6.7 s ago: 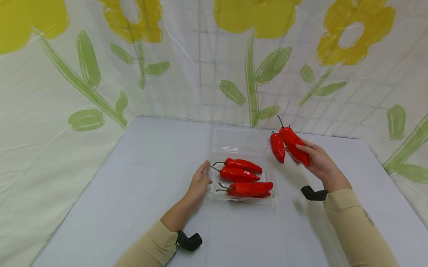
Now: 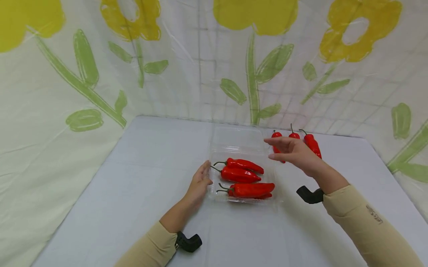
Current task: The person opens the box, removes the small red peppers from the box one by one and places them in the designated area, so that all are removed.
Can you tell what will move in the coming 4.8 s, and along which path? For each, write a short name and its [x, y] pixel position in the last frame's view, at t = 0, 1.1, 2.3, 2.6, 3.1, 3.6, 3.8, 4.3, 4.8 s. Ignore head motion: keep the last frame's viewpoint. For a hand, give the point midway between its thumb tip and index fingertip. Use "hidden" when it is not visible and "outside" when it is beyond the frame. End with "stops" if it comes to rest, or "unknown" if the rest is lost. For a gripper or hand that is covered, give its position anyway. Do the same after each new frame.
red pepper: [252, 189] [248, 190] [246, 179] [245, 178] [243, 174] [243, 174] [244, 173] [247, 174] [256, 171]
right hand: [265, 148] [241, 189] [241, 183] [240, 178] [242, 175] [243, 176] [244, 176] [247, 177] [253, 172]

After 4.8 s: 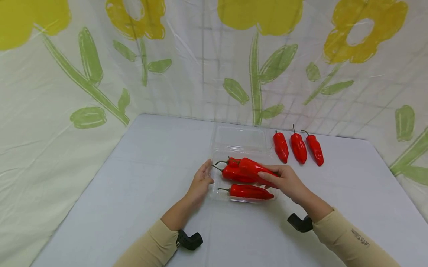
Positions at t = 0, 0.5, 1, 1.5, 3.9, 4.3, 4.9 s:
red pepper: [257, 171] [269, 167] [286, 162] [305, 156] hidden [332, 148] [334, 147]
right hand: [255, 171] [268, 167] [283, 158] [307, 152] unknown

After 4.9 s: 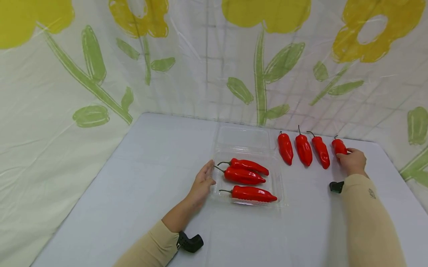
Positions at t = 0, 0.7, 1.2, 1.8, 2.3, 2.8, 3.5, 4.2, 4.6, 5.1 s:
right hand: [343, 152] [341, 154] [342, 150] [342, 136] [319, 135] [303, 136] [270, 151] [245, 186] [241, 195] [240, 198]

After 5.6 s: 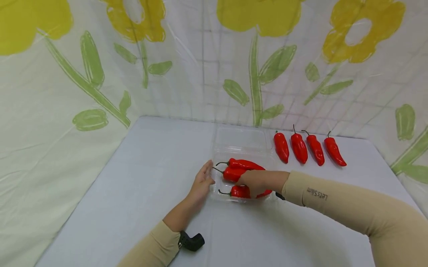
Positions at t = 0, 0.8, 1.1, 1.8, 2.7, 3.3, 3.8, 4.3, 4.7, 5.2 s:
red pepper: [249, 192] [248, 192] [247, 192] [247, 190] [264, 181] [288, 179] [301, 177] [293, 181] [289, 185] [289, 185]
right hand: [241, 197] [240, 196] [239, 195] [237, 194] [258, 179] [285, 172] [299, 170] [289, 177] [284, 182] [286, 182]

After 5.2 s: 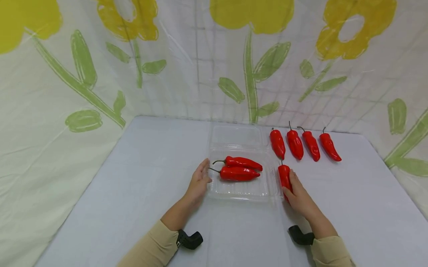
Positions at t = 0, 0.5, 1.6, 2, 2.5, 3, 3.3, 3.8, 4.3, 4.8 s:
red pepper: [286, 181] [288, 181] [291, 193] stops
right hand: [283, 179] [285, 178] [283, 166] [267, 156] [239, 168] [228, 176] [229, 178] [229, 178] [229, 179] [228, 183]

